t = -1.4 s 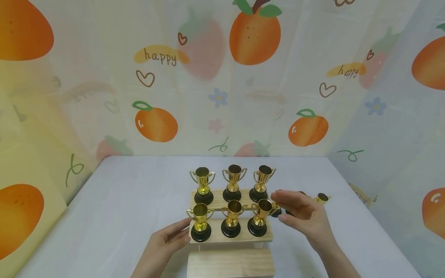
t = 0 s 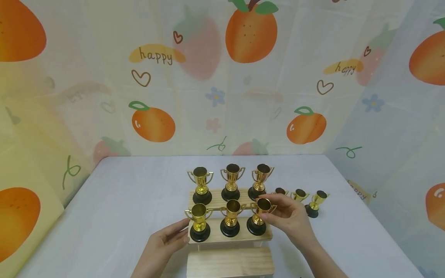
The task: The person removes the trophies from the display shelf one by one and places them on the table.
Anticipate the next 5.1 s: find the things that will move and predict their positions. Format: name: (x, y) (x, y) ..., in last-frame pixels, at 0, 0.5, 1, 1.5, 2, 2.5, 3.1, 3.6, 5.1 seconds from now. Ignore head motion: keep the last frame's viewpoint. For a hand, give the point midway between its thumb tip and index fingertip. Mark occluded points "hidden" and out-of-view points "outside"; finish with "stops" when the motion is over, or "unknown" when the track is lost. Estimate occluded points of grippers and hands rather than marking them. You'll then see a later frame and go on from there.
small gold trophy with black base: (259, 216) (261, 217) (270, 216) (285, 217) (293, 213) (288, 214) (284, 216) (283, 219) (282, 221)
right hand: (256, 206) (257, 206) (268, 205) (285, 206) (292, 203) (286, 202) (282, 206) (280, 209) (278, 211)

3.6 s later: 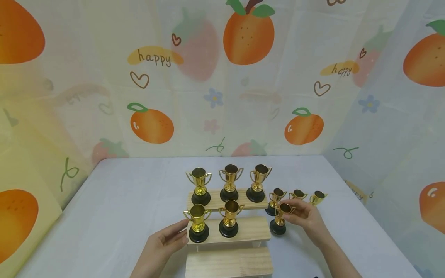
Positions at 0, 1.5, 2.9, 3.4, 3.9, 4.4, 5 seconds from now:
right hand: (278, 209) (277, 212) (281, 201) (270, 209) (242, 207) (228, 205) (225, 207)

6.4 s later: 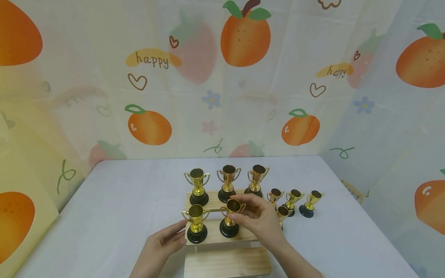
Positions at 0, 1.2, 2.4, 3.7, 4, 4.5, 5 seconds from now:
small gold trophy with black base: (231, 219) (252, 216) (278, 216) (300, 221) (302, 218) stops
right hand: (227, 206) (250, 203) (279, 205) (300, 209) stops

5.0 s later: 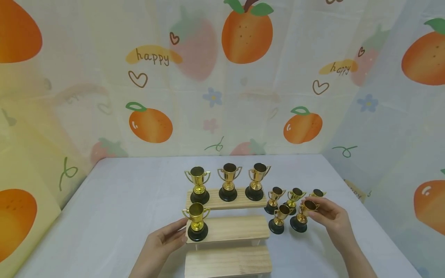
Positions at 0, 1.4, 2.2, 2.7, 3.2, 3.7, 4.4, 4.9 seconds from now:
right hand: (302, 204) (297, 207) (297, 208) (298, 208) (297, 208) (298, 208) (302, 199) (304, 194)

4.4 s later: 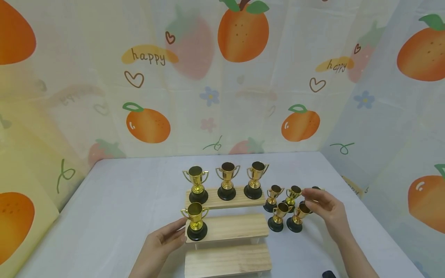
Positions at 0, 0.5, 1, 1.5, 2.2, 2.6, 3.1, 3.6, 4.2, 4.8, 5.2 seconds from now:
small gold trophy with black base: (196, 221) (196, 221) (196, 221) (196, 221) (196, 221) (196, 221) (196, 221) (196, 221) (197, 221) (208, 220) (221, 217)
right hand: (301, 197) (302, 191) (283, 201) (249, 211) (209, 209) (198, 207) (191, 209) (190, 210) (192, 208) (203, 207) (217, 205)

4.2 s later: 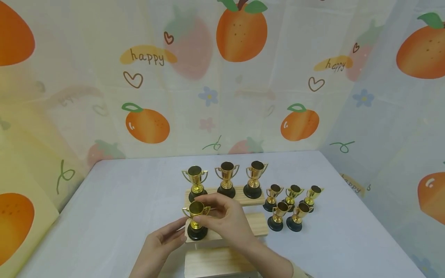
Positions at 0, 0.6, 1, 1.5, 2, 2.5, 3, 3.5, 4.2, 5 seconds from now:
small gold trophy with black base: (197, 221) (207, 220) (221, 217) (233, 214) (247, 212) (265, 210) (279, 209) (300, 202) (322, 198) (334, 197)
right hand: (191, 208) (203, 207) (217, 204) (230, 203) (245, 200) (264, 198) (279, 196) (301, 189) (326, 187) (337, 185)

